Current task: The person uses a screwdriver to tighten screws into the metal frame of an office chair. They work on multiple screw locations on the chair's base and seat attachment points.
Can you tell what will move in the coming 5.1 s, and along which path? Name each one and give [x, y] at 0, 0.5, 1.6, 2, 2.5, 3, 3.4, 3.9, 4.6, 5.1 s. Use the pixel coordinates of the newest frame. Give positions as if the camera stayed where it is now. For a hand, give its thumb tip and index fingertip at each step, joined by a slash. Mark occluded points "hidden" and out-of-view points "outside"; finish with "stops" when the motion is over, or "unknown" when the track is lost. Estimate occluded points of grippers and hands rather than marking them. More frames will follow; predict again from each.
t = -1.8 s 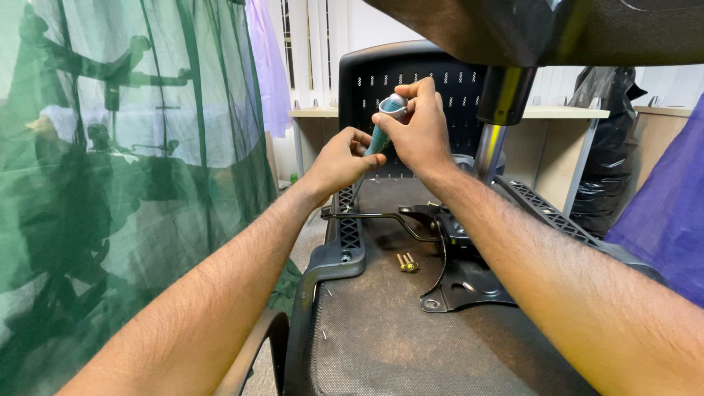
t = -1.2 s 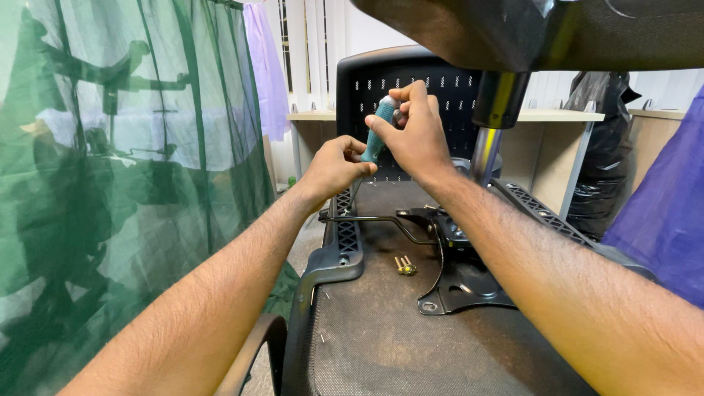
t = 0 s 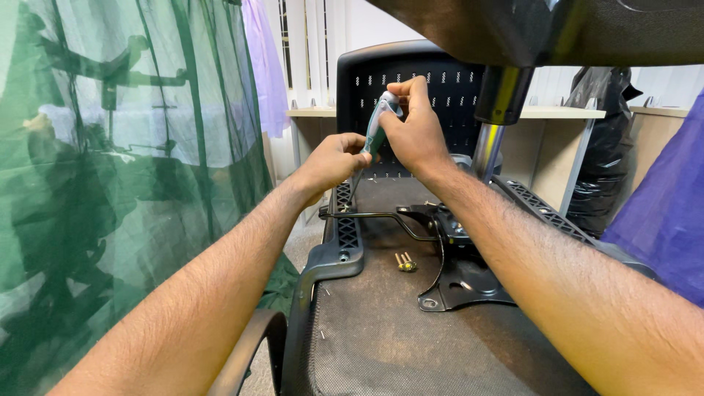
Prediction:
left hand: [369, 158]/[374, 149] [383, 159]/[368, 146] [368, 155]/[373, 145] [377, 165]/[357, 148] [377, 162]/[362, 149] [371, 153]/[374, 145] [376, 158]/[363, 146] [368, 150]/[373, 131] [378, 160]/[378, 154] [384, 168]/[354, 157]
right hand: [383, 111]/[392, 88] [369, 117]/[396, 91] [381, 119]/[392, 89] [371, 120]/[396, 91] [376, 119]/[391, 88] [383, 123]/[394, 84] [376, 116]/[395, 92] [372, 123]/[390, 92] [369, 120]/[387, 94] [360, 122]/[393, 98]

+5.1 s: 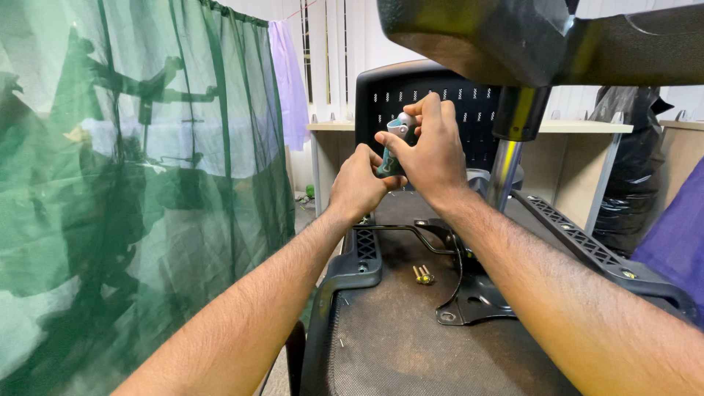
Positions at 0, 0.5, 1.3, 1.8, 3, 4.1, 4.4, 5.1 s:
left hand: [403, 183]/[374, 172] [390, 175]/[384, 164] [391, 170]/[387, 162] [394, 172]/[396, 167] [394, 178]/[370, 166] [392, 169]/[391, 161] [397, 179]/[379, 167] [392, 175]/[377, 168]
right hand: [381, 138]/[414, 116] [391, 140]/[406, 111] [388, 136]/[411, 110] [386, 140]/[401, 111] [376, 138]/[408, 108] [396, 135]/[402, 109] [389, 137]/[409, 114] [380, 137]/[398, 106]

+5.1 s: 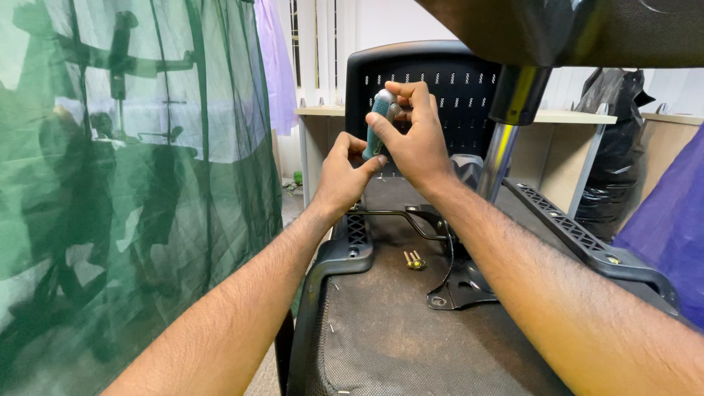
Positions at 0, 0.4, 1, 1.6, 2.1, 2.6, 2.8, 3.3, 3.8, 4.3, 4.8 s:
teal-handled screwdriver: [373, 141] [373, 137] [376, 139] [381, 141] [379, 138] [375, 139] [377, 138] [377, 136] [378, 141] [411, 155] [482, 202]
left hand: [383, 159]/[367, 152] [375, 153]/[377, 145] [369, 153]/[374, 140] [385, 159]/[372, 150] [376, 163]/[369, 150] [378, 160]/[368, 141] [369, 157]/[374, 148] [373, 152]/[369, 144] [383, 163]/[369, 156] [352, 205]/[353, 202] [355, 200]/[346, 199]
right hand: [371, 119]/[390, 87] [374, 116]/[378, 83] [376, 121]/[387, 88] [382, 113]/[402, 92] [401, 111]/[395, 87] [377, 116]/[389, 87] [389, 117]/[390, 86] [379, 117]/[389, 85] [372, 125]/[400, 89] [423, 151]/[426, 114] [501, 201]/[520, 153]

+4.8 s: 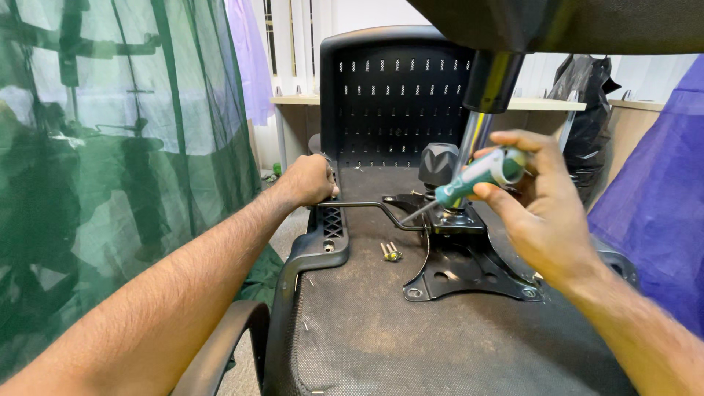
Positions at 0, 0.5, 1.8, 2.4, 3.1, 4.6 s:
teal-handled screwdriver: [459, 189] [517, 217] [591, 202] [564, 195] [646, 186] [619, 226]
brass screw: hidden [341, 153] [379, 242] stops
left hand: [335, 192]/[326, 191] [341, 144]/[339, 150] [358, 216]/[351, 212] [327, 262]/[309, 231] [343, 241]/[328, 211] [350, 211]/[336, 204]
right hand: [478, 188]/[494, 139] [541, 219]/[576, 181] [630, 199]/[639, 194] [573, 201]/[628, 171] [677, 163]/[664, 165] [601, 239]/[630, 237]

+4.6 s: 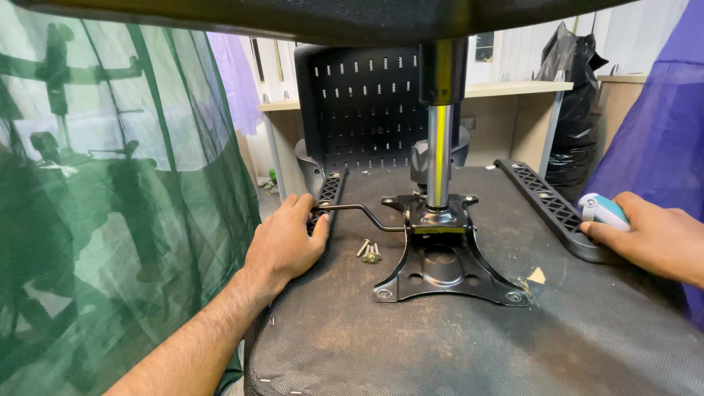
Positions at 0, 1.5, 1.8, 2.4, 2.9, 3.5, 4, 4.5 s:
teal-handled screwdriver: [603, 213] [687, 172] [638, 165] [641, 168] [639, 170] [634, 162] [626, 162] [626, 155]
black office chair: [438, 231] [442, 219] [442, 219] [442, 219] [442, 219] [456, 213] [455, 214] [462, 220]
left hand: [324, 218]/[311, 211] [462, 200]/[457, 188] [608, 202]/[591, 192] [616, 238]/[606, 226] [598, 239]/[590, 235] [600, 227]/[596, 223] [590, 223]/[580, 223] [582, 214]/[578, 215]
right hand: [585, 227]/[616, 223] [672, 102]/[677, 107] [631, 124]/[647, 117] [633, 131]/[649, 123] [638, 134]/[652, 126] [637, 128]/[643, 121] [633, 129]/[639, 119] [639, 117]/[641, 109]

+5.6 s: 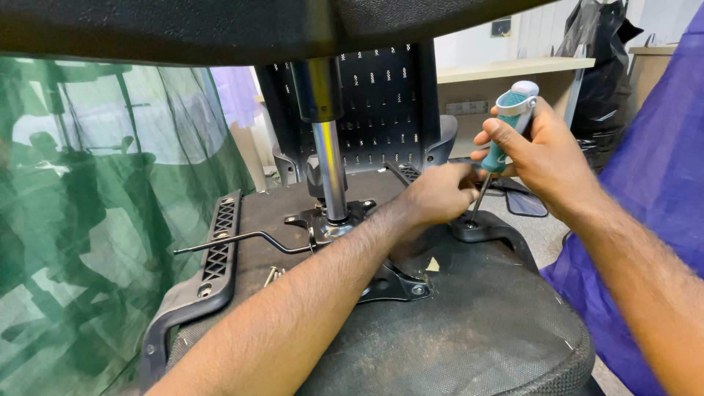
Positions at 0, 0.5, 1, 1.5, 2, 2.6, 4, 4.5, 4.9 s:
teal-handled screwdriver: [496, 157] [493, 151] [490, 151] [486, 156] [485, 154] [481, 152] [487, 143] [480, 144] [493, 152]
left hand: [476, 194]/[477, 180] [490, 150]/[494, 134] [491, 153]/[495, 133] [490, 152]/[492, 129] [501, 146]/[477, 124] [502, 147]/[455, 124] [503, 162]/[491, 156] [491, 165]/[484, 166] [499, 173]/[486, 178]
right hand: [495, 125]/[495, 119] [485, 126]/[483, 114] [478, 120]/[503, 87] [480, 126]/[494, 90] [484, 128]/[487, 95] [479, 73]/[474, 88] [487, 49]/[498, 100] [472, 71]/[467, 97] [480, 66]/[504, 102]

